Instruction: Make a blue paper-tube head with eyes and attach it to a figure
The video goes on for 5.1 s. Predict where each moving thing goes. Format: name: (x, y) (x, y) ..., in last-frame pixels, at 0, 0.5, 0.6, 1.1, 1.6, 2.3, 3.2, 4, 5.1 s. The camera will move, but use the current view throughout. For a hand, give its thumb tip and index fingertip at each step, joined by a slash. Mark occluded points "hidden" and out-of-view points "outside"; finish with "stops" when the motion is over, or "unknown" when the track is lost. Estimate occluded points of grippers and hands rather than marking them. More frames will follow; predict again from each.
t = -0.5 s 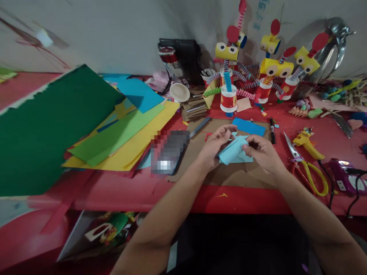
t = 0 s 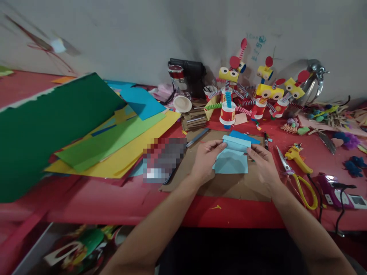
light blue paper tube: (237, 144) (237, 148) (238, 146) (237, 148) (238, 148) (238, 151) (229, 148) (232, 152) (234, 146)
left hand: (229, 144)/(227, 145) (230, 145)/(227, 150) (229, 144)/(226, 151) (229, 143)/(226, 149) (229, 145)/(228, 150) (231, 144)/(227, 151) (239, 152)/(234, 144) (236, 164)/(235, 146) (232, 151)/(225, 155)
right hand: (246, 149)/(246, 151) (246, 146)/(250, 156) (246, 146)/(251, 157) (246, 147)/(250, 157) (242, 149)/(245, 155) (241, 152)/(241, 153) unknown

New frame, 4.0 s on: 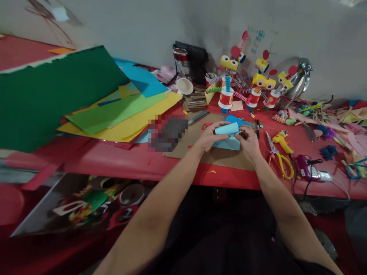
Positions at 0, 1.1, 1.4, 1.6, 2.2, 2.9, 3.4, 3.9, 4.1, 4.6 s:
left hand: (229, 138)/(230, 125) (227, 129)/(221, 132) (225, 127)/(220, 130) (227, 127)/(222, 128) (229, 130)/(224, 133) (231, 132)/(229, 127) (232, 132)/(231, 130) (233, 136)/(230, 129) (231, 134)/(227, 127) (229, 133)/(225, 127)
right hand: (233, 134)/(237, 131) (236, 134)/(240, 127) (246, 127)/(242, 133) (236, 131)/(237, 131) (233, 134)/(236, 136) (239, 130)/(236, 136) (234, 133)/(234, 139) (233, 133)/(233, 138) (236, 131)/(234, 136) (242, 128)/(240, 132)

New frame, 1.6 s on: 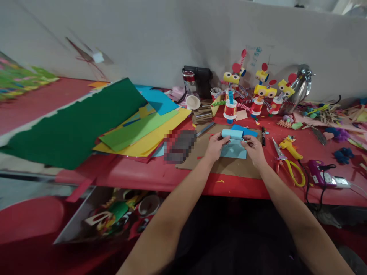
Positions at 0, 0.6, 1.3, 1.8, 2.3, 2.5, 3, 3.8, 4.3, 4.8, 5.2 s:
light blue paper tube: (232, 134) (234, 138) (235, 134) (238, 137) stops
left hand: (233, 137)/(228, 139) (235, 140)/(230, 143) (236, 142)/(234, 137) (238, 142)/(236, 140) (239, 146)/(236, 138) (236, 144)/(233, 137) (235, 143)/(231, 137) (238, 145)/(234, 142) (235, 140)/(230, 141) (237, 143)/(232, 144) (235, 139)/(232, 143)
right hand: (241, 140)/(243, 140) (239, 144)/(242, 145) (244, 139)/(242, 145) (240, 142)/(240, 148) (239, 142)/(239, 147) (242, 140)/(240, 145) (247, 137)/(246, 141) (238, 144)/(240, 147) (242, 140)/(243, 140) (244, 140)/(245, 146) (252, 135)/(248, 144)

